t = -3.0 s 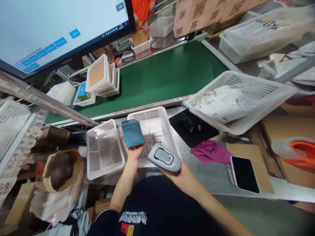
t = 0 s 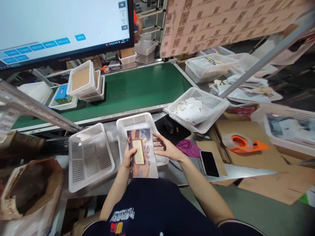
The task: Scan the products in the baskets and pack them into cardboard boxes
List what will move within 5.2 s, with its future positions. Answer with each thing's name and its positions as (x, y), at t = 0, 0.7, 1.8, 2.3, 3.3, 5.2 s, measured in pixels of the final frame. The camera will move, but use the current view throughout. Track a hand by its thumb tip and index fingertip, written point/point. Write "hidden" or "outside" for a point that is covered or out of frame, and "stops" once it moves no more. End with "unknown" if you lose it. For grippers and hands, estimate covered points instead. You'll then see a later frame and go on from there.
printed product box: (142, 153) (136, 157) (144, 167) (146, 170) (134, 181) (133, 174)
left hand: (137, 147)/(137, 138) (129, 152)/(130, 147) (131, 171)/(129, 155) (142, 182)/(138, 186) (142, 194)/(140, 195) (122, 189)/(106, 182)
right hand: (153, 153)/(151, 135) (147, 162)/(147, 136) (141, 167)/(143, 145) (143, 178)/(153, 147) (142, 190)/(139, 162) (129, 159)/(124, 158)

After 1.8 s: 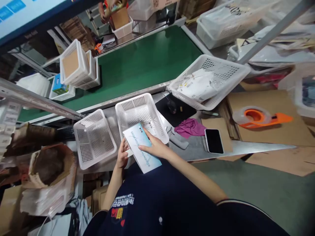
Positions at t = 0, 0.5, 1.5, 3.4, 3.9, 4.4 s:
printed product box: (142, 147) (143, 150) (133, 159) (132, 154) (140, 166) (143, 156)
left hand: (128, 151)/(128, 137) (139, 160)/(136, 164) (140, 170)/(139, 171) (123, 167)/(109, 162) (127, 177)/(121, 164) (125, 158)/(125, 157)
right hand: (138, 148)/(141, 128) (141, 157)/(151, 129) (142, 167)/(138, 143) (125, 141)/(122, 140) (129, 152)/(125, 154) (138, 140)/(137, 135)

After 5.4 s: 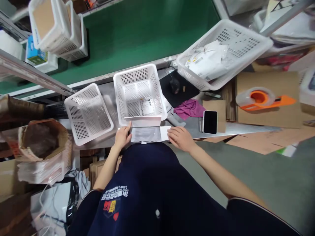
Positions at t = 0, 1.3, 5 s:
left hand: (130, 134)/(131, 123) (145, 140)/(143, 129) unknown
right hand: (169, 136)/(166, 136) (150, 135)/(149, 132) unknown

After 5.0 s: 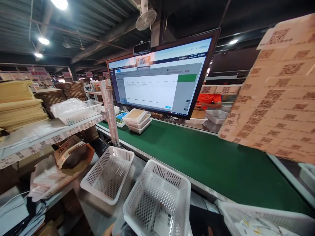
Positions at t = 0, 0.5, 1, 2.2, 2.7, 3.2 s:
black computer mouse: hidden hidden outside (206, 233) stops

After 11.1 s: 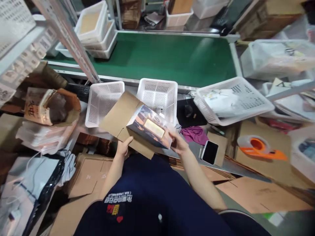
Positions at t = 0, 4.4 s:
printed product box: (152, 128) (158, 133)
right hand: (168, 129)/(164, 127) (161, 130)/(165, 113)

